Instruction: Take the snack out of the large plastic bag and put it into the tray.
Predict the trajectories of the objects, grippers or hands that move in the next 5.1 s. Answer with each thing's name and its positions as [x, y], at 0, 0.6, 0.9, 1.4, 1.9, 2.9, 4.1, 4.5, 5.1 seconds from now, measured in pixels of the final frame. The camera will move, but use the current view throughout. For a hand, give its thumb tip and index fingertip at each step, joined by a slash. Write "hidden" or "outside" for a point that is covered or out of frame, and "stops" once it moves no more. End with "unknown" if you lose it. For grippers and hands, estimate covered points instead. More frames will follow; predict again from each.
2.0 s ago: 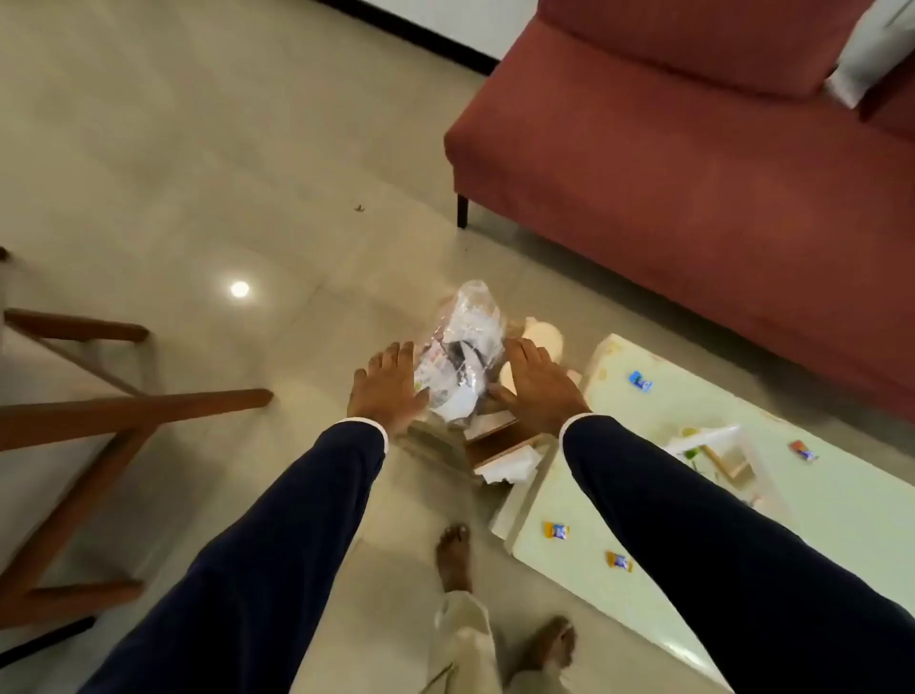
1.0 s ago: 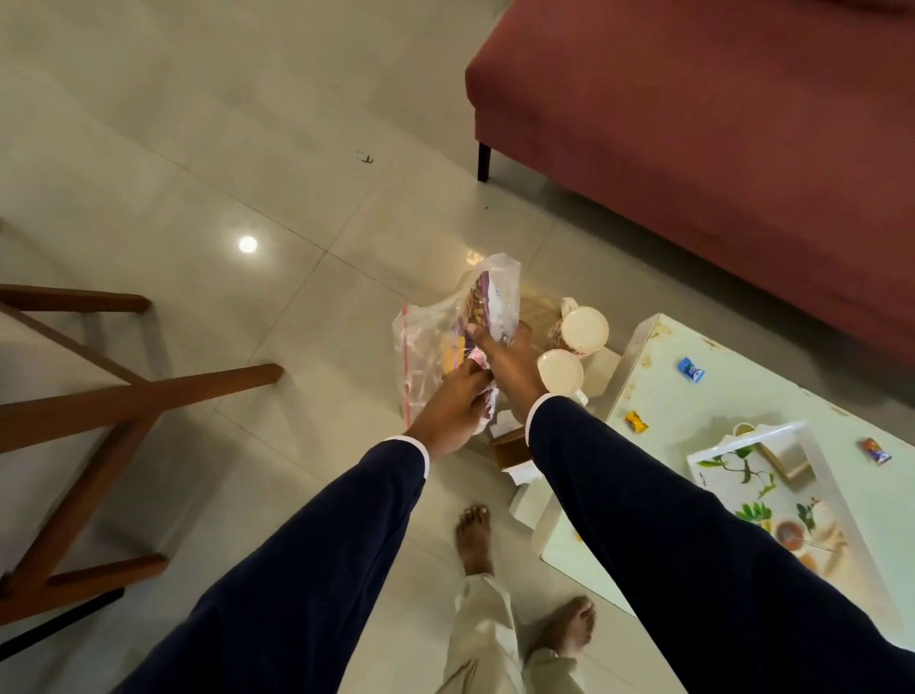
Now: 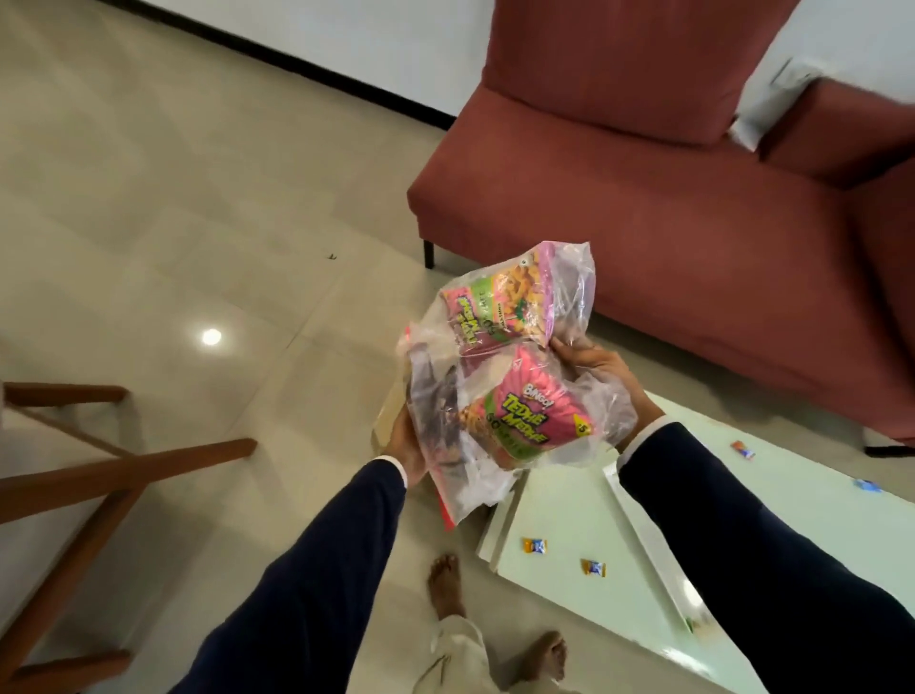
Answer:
clear zip bag with red seal: [503, 375] [611, 339] [677, 344] [779, 442] outside outside outside outside outside
dark salted peanuts packet: [436, 408] [549, 363] [624, 384] [719, 449] hidden hidden hidden hidden outside
pink Tedhe Medhe snack packet: [526, 409] [630, 400] [676, 427] [780, 488] hidden hidden hidden hidden hidden
pink Tedhe Medhe snack packet: [497, 303] [656, 319] hidden hidden hidden hidden hidden hidden hidden
left hand: [425, 390]/[452, 396] [544, 287]/[544, 311] [665, 282]/[655, 290] [848, 374]/[779, 360] outside outside outside outside outside
right hand: [548, 350]/[531, 333] [680, 365]/[674, 363] [758, 360]/[804, 315] [905, 420]/[904, 423] outside outside outside outside outside

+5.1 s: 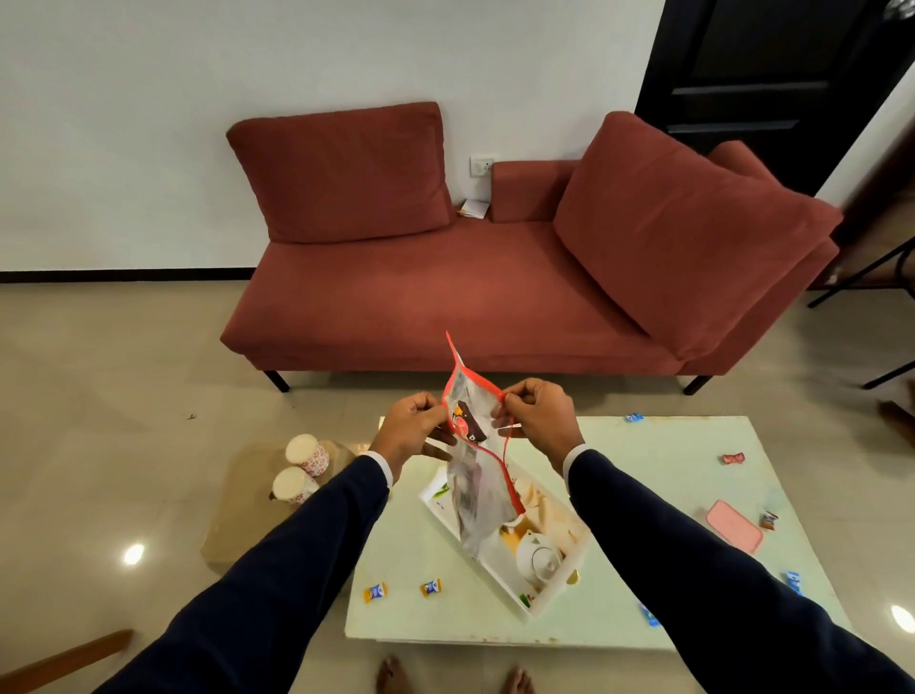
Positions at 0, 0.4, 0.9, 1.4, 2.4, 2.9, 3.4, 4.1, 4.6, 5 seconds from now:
clear zip bag with red seal: [478, 458] [487, 456] [474, 448] [449, 404] [430, 305] [434, 317] [429, 344] [325, 399] [347, 444] [367, 458]
dark salted peanuts packet: [465, 424] [477, 442] [451, 428] [434, 390] [392, 295] [409, 306] [442, 310] [465, 385] [444, 475] [435, 485]
pink Tedhe Medhe snack packet: hidden hidden hidden hidden [412, 354] [410, 362] [408, 368] [312, 420] [334, 465] [350, 484]
maroon and yellow aloo bhujia packet: hidden hidden hidden hidden [399, 406] [415, 399] [397, 428] [311, 480] [326, 514] [341, 534]
pink Tedhe Medhe snack packet: hidden hidden hidden hidden [354, 331] [372, 328] [354, 352] [267, 416] [293, 452] [311, 464]
left hand: [446, 412]/[444, 421] [450, 409]/[423, 406] [407, 401]/[423, 389] [355, 362]/[369, 353] [356, 352]/[394, 354] [358, 347]/[387, 350] [352, 374]/[363, 380] [268, 440]/[305, 437] [286, 476]/[313, 472] [306, 489]/[325, 488]
right hand: [509, 400]/[503, 403] [499, 412]/[489, 401] [553, 418]/[549, 405] [432, 390]/[423, 401] [497, 224]/[455, 252] [486, 248]/[487, 247] [463, 294]/[468, 296] [485, 386]/[488, 363] [451, 476]/[447, 467] [431, 478]/[425, 471]

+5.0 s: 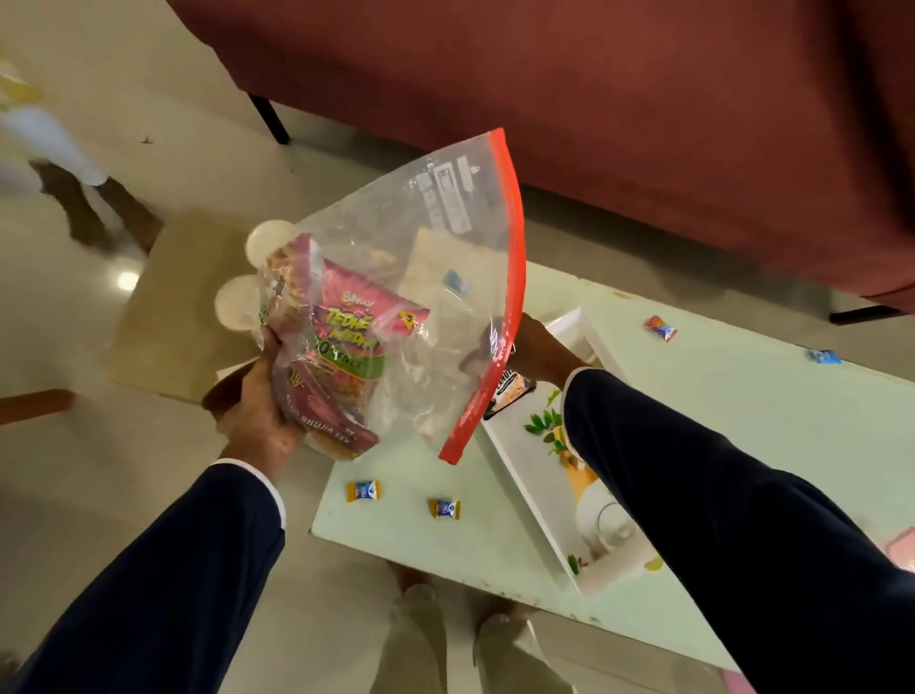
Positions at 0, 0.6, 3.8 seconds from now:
clear zip bag with red seal: [393, 301] [473, 306] [476, 259]
pink Tedhe Medhe snack packet: [355, 338] [442, 334] [563, 331]
maroon and yellow aloo bhujia packet: [326, 415] [389, 406] [410, 349]
pink Tedhe Medhe snack packet: [289, 283] [361, 263] [361, 226]
left hand: [273, 330]/[310, 329] [336, 311]/[372, 317] [344, 268]/[382, 268]
right hand: [491, 364]/[486, 350] [664, 268]/[640, 260] [582, 278]/[580, 263]

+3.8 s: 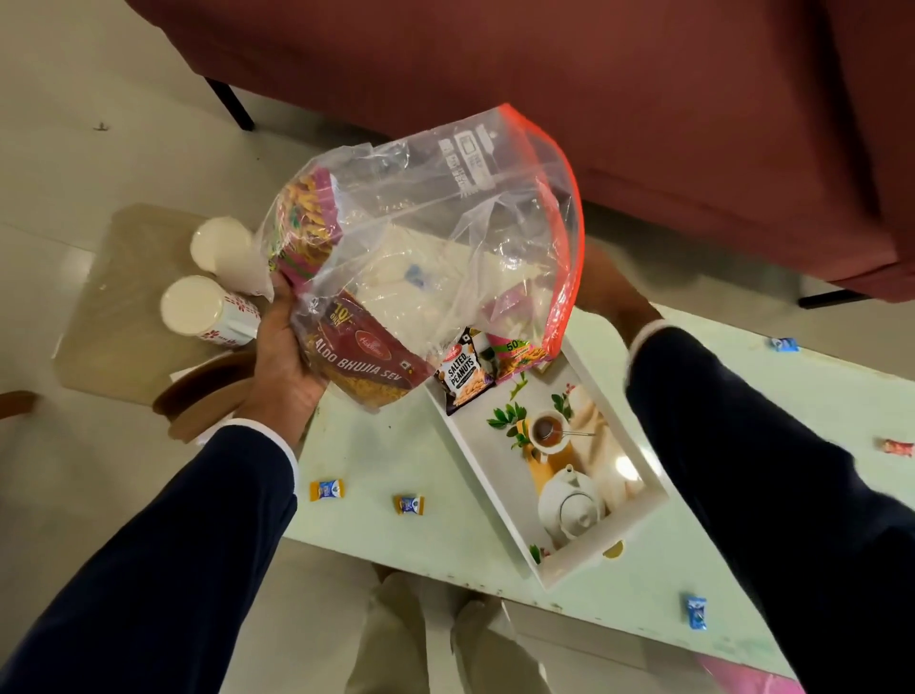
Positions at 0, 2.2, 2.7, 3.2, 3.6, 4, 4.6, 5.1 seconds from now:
clear zip bag with red seal: [426, 258] [462, 276] [378, 254] [359, 252] [354, 262] [377, 270] [478, 335] [543, 396]
maroon and yellow aloo bhujia packet: [360, 351] [502, 298] [638, 299] [506, 402] [461, 398] [476, 389] stops
pink Tedhe Medhe snack packet: [303, 226] [331, 238] [253, 226] [243, 224] [244, 226] [268, 234] [376, 265] [462, 315]
left hand: [285, 271]/[330, 268] [294, 285]/[319, 283] [229, 279]/[253, 275] [220, 276]/[256, 281] [212, 278]/[248, 279] [236, 278]/[269, 274] [338, 298]/[363, 302] [414, 327]/[424, 330]
right hand: [534, 275]/[534, 259] [578, 327]/[577, 322] [676, 285]/[639, 288] [509, 403]/[500, 389] [468, 380]/[462, 368] [545, 315]/[535, 305] [564, 318]/[535, 317] [485, 314]/[480, 324]

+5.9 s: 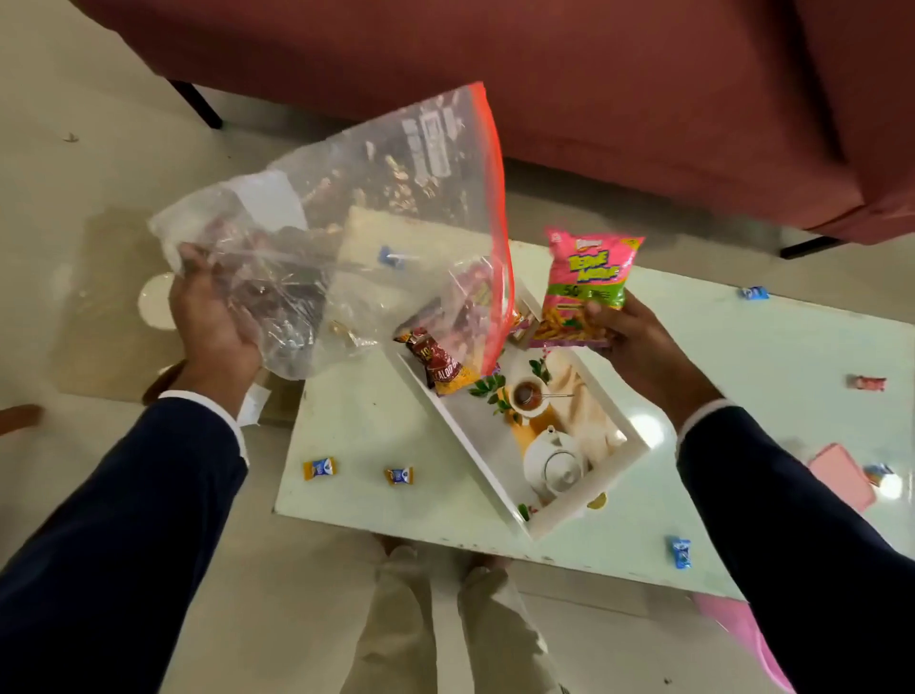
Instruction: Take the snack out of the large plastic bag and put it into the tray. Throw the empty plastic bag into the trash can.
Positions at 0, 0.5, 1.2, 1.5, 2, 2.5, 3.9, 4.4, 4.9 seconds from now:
clear zip bag with red seal: [357, 236] [372, 249] [407, 243] [456, 243] [600, 262] outside outside outside [783, 618]
pink Tedhe Medhe snack packet: [583, 289] [523, 315] [527, 330] stops
left hand: [190, 242]/[228, 228] [223, 255]/[258, 249] [265, 236]/[306, 233] [331, 224]/[375, 247] [489, 248]/[464, 274] outside outside outside [822, 658]/[825, 626]
right hand: [583, 309]/[575, 291] [525, 332]/[534, 308] [559, 297]/[572, 286] [552, 290]/[560, 258] [836, 290]/[873, 246] outside outside outside [844, 642]/[834, 645]

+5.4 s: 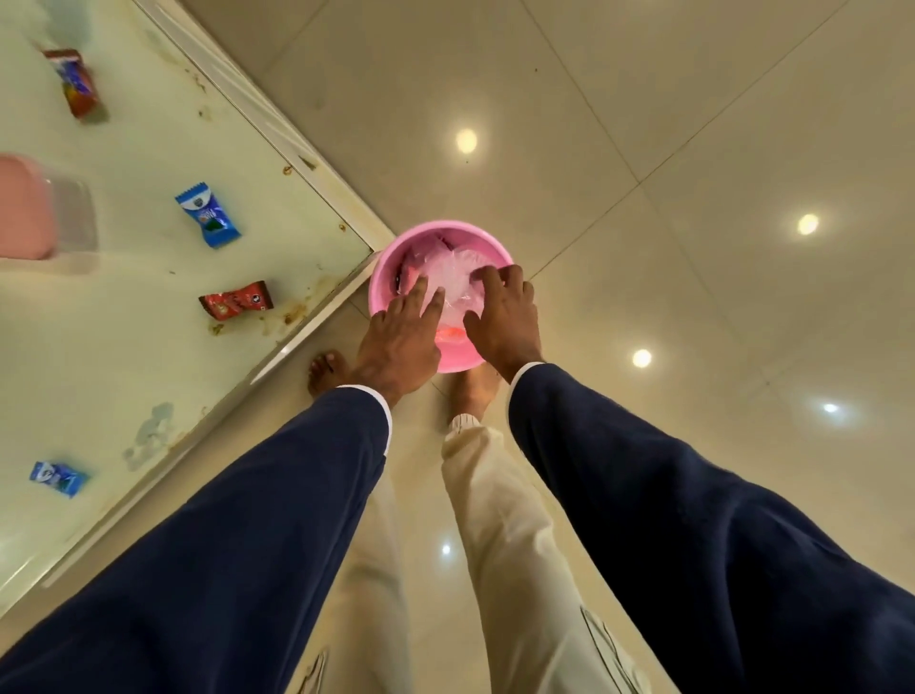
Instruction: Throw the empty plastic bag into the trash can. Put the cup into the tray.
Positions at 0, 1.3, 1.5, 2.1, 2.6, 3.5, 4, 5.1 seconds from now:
left hand: [429, 342]/[436, 286] outside outside outside outside outside outside outside
right hand: [477, 312]/[481, 273] outside unknown

